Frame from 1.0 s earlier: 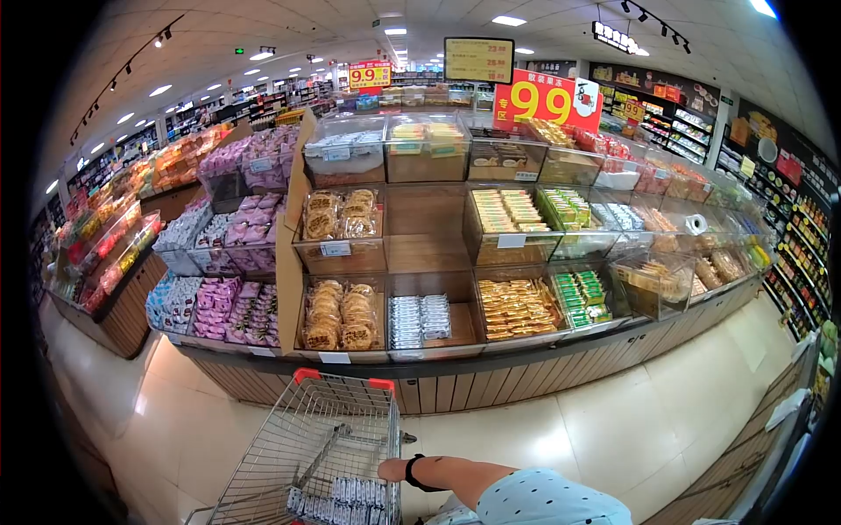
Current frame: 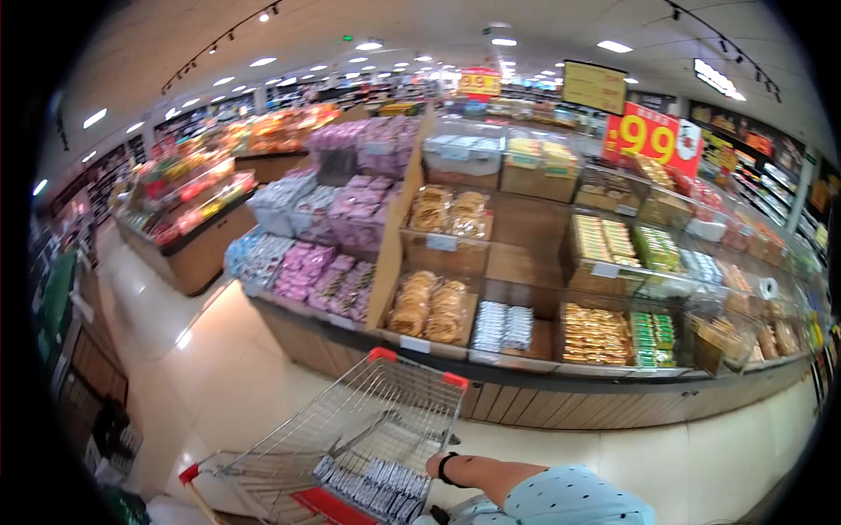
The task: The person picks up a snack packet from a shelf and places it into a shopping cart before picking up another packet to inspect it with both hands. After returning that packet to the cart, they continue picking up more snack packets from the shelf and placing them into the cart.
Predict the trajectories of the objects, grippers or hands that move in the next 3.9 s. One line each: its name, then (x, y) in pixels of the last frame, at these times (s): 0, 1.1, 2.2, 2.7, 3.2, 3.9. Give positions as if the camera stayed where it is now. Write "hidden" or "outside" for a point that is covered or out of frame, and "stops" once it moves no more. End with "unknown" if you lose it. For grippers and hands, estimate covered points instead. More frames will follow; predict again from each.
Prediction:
metal shopping cart with red trim: hidden (335, 469) (371, 431) stops

